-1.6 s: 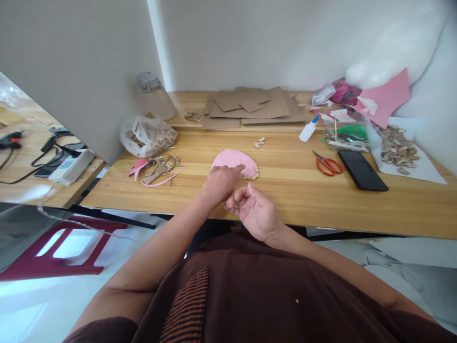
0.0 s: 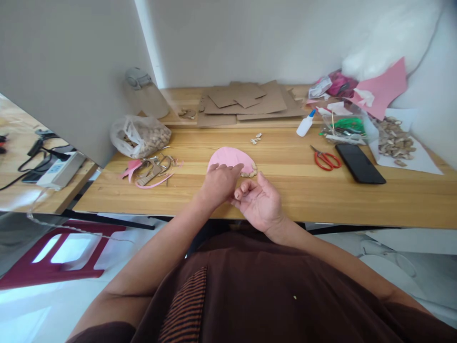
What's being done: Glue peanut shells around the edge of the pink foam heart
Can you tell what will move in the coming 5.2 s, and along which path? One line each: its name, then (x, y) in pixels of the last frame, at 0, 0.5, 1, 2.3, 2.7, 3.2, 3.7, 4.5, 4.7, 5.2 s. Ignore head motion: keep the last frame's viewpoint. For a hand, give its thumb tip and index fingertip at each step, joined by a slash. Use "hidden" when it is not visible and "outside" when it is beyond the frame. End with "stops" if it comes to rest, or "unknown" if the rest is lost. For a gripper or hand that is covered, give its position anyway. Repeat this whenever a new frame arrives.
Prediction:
left hand: (235, 179)/(240, 167) (229, 177)/(240, 169) (230, 175)/(242, 171) (231, 173)/(238, 164) (229, 172)/(237, 162) (233, 169)/(245, 166) stops
right hand: (259, 171)/(248, 192) (246, 181)/(243, 201) (267, 176)/(266, 188) (241, 179)/(238, 176) (240, 179)/(238, 177) (240, 180)/(236, 172) (238, 179)/(236, 174) (268, 152)/(263, 153) stops

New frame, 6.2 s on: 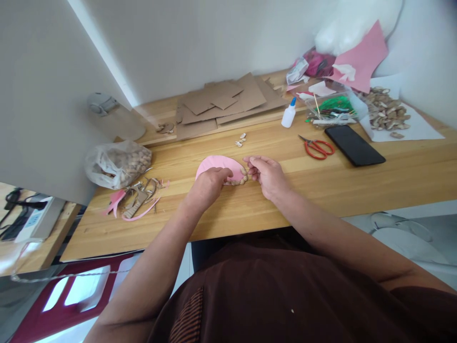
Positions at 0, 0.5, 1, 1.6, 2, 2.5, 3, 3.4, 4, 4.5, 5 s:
left hand: (221, 181)/(232, 179) (221, 180)/(231, 178) (221, 179)/(231, 178) (221, 180)/(231, 179) (221, 181)/(232, 178) (223, 180)/(232, 176) (217, 178)/(226, 173) (209, 178)/(214, 174) (206, 154)/(206, 158) (203, 142)/(201, 138) (207, 154)/(214, 153)

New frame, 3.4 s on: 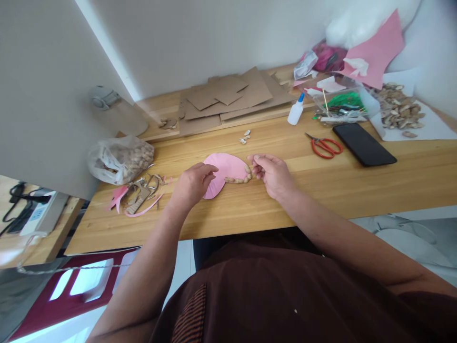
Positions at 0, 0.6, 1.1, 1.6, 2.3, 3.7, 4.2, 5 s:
peanut shell half: (243, 141) (243, 141) (243, 141) (243, 141) (243, 141) (223, 145) stops
left hand: (213, 175)/(217, 172) (210, 150)/(210, 155) (207, 138)/(205, 134) (211, 151)/(218, 149) (216, 158)/(220, 151) (221, 146)/(219, 142) (220, 145)/(220, 142) (224, 148)/(222, 145)
right hand: (252, 158)/(250, 161) (253, 157)/(250, 160) (252, 158)/(248, 161) (255, 153)/(254, 155) (254, 141)/(255, 146) (220, 145)/(224, 146) (222, 143)/(224, 149) (222, 148)/(228, 149)

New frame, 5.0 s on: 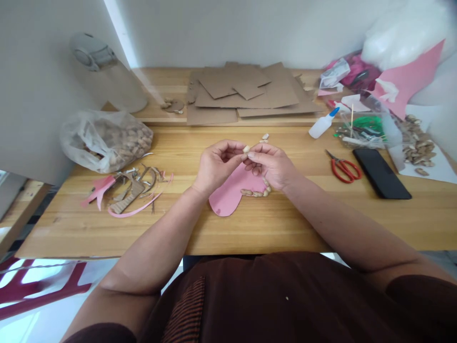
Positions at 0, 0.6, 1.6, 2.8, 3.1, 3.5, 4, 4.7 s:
small all-white glue bottle: hidden hidden hidden hidden hidden (320, 99) (270, 128) (280, 139)
left hand: (250, 156)/(245, 150) (248, 159)/(246, 153) (245, 154)/(243, 147) (239, 151)/(238, 143) (239, 152)/(238, 143) (242, 154)/(243, 145) (240, 151)/(243, 143) (246, 155)/(248, 150)
right hand: (247, 155)/(250, 155) (246, 152)/(250, 161) (327, 123)/(343, 117) unknown

